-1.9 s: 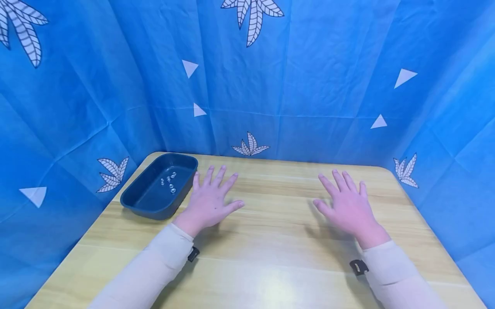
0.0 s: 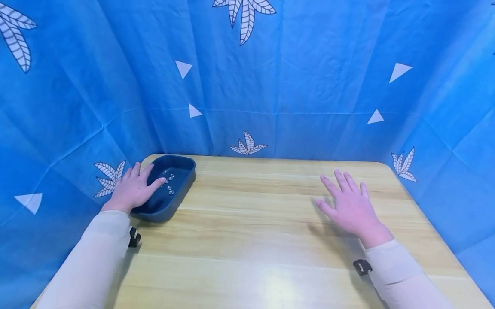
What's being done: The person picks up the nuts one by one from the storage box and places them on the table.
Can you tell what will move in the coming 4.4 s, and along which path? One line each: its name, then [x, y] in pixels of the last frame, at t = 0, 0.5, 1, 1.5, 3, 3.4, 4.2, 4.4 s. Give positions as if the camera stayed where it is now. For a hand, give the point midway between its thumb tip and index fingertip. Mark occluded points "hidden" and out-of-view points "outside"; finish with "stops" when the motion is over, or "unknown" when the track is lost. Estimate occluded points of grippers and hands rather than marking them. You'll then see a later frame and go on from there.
dark blue storage box: [161, 188] [161, 188] [164, 188] [173, 189] [203, 197] [215, 201] [232, 209] [236, 211]
left hand: [154, 171] [149, 173] [146, 173] [149, 179] [178, 187] [190, 190] [207, 196] [211, 197]

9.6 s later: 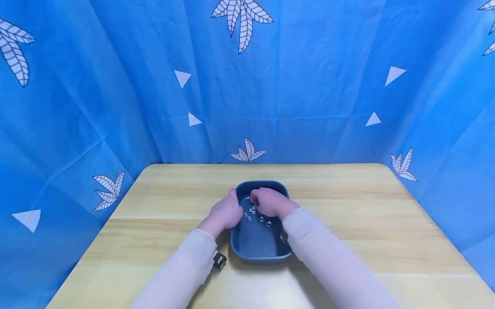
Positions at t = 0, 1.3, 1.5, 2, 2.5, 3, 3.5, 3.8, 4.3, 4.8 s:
small silver nut: [255, 203] [257, 204] [258, 202] [259, 195] [265, 188] [278, 185] [284, 184] stops
right hand: [251, 205] [258, 208] [258, 206] [257, 197] [264, 191] [277, 186] [283, 184] [285, 184] stops

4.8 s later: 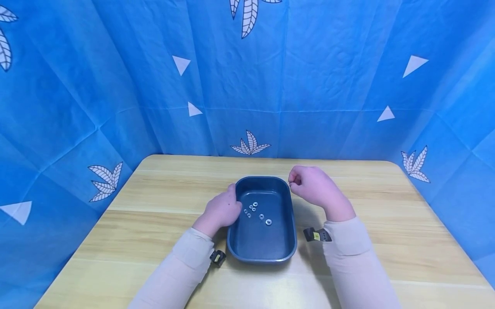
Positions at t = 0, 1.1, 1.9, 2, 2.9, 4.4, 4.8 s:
small silver nut: [291, 183] [297, 191] [299, 197] stops
right hand: [290, 184] [296, 193] [297, 199] [298, 199] [297, 198] [299, 198] [298, 194]

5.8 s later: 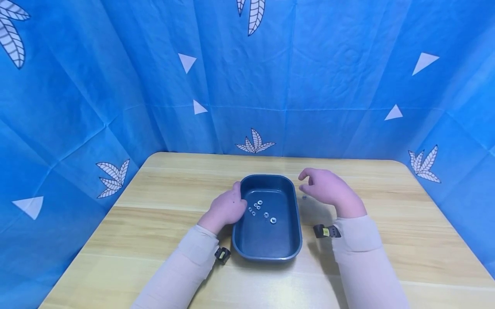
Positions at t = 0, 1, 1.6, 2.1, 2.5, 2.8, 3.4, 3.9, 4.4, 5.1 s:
right hand: [298, 183] [284, 185] [271, 188] [265, 186] [260, 192] [258, 199] [261, 211] [262, 215] [264, 215] [266, 217]

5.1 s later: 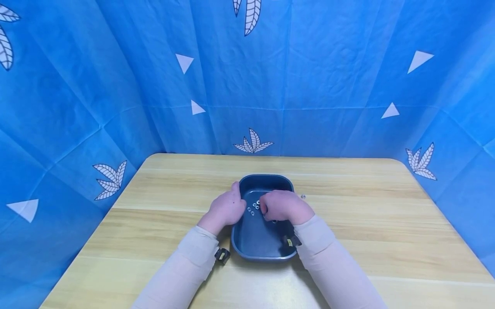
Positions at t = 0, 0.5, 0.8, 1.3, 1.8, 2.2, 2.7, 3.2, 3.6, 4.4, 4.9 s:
small silver nut: [264, 215] [263, 213] [262, 210] [260, 206] [260, 205] [263, 203] [265, 202] [272, 197] [279, 193] [291, 189] [298, 189]
right hand: [265, 216] [262, 215] [261, 212] [259, 207] [260, 205] [263, 203] [265, 203] [270, 198] [278, 195] [290, 190] [298, 190]

